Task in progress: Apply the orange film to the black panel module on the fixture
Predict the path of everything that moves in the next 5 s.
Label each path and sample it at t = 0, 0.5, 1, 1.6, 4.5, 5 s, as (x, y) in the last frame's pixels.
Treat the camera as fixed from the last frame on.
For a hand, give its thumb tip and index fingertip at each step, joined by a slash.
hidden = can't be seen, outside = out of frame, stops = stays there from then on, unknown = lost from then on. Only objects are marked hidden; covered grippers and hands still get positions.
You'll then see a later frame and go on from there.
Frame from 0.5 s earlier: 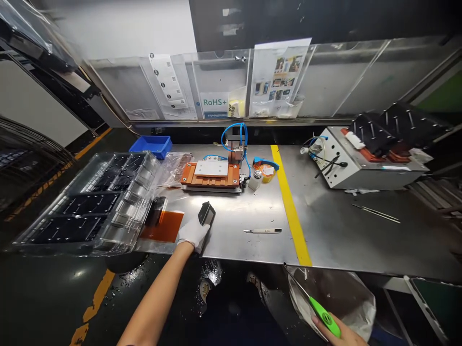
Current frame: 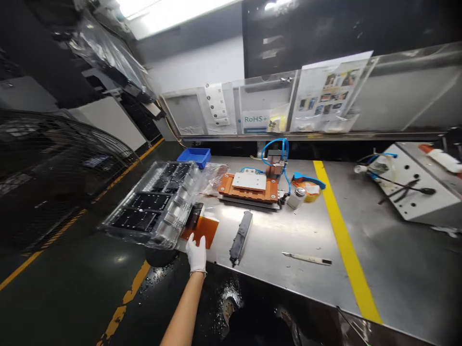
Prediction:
orange film sheet: (203, 231) (203, 231) (203, 231) (202, 240) (249, 199) (230, 214)
left hand: (201, 235)/(192, 233) (196, 237)/(181, 226) (195, 239)/(186, 229) (188, 243)/(192, 236) (180, 241)/(177, 237) (222, 205)/(223, 209)

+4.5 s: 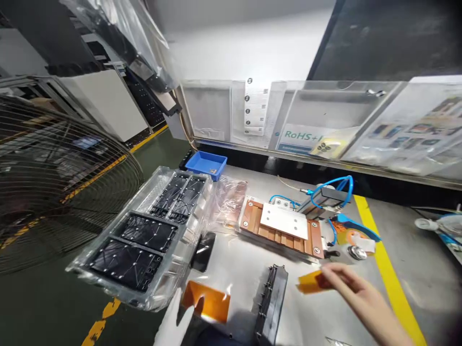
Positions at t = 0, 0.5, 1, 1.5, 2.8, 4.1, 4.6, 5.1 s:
black panel module: (271, 303) (271, 303) (271, 303) (271, 303) (271, 303) (288, 264) (286, 233) (288, 219)
orange film sheet: (315, 282) (289, 310) (290, 257) (290, 224) (286, 219) (291, 218) (291, 218) hidden
left hand: (191, 305)/(184, 287) (272, 286)/(270, 288) (265, 239)/(263, 245) (268, 212)/(266, 217) (266, 208)/(262, 209) (280, 257)/(277, 249) (285, 240)/(279, 238) (282, 238)/(283, 229)
right hand: (321, 270)/(320, 273) (273, 281)/(273, 287) (313, 252)/(306, 263) (315, 224)/(311, 233) (336, 252)/(331, 250) unknown

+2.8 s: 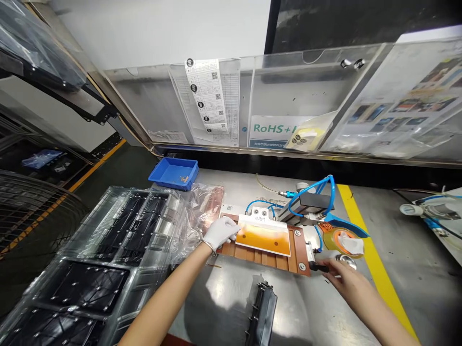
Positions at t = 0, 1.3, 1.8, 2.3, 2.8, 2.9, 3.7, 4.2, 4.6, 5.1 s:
black panel module: (261, 314) (262, 296) (262, 255) (264, 240) (266, 240) (267, 241) (265, 292) (266, 330) (262, 320) (275, 327)
left hand: (240, 227)/(236, 229) (253, 311)/(252, 289) (261, 275)/(257, 267) (258, 271)/(260, 254) (275, 266)/(266, 234) (261, 254)/(254, 227) (233, 284)/(225, 271) (218, 294)/(214, 276) outside (233, 306)/(245, 295)

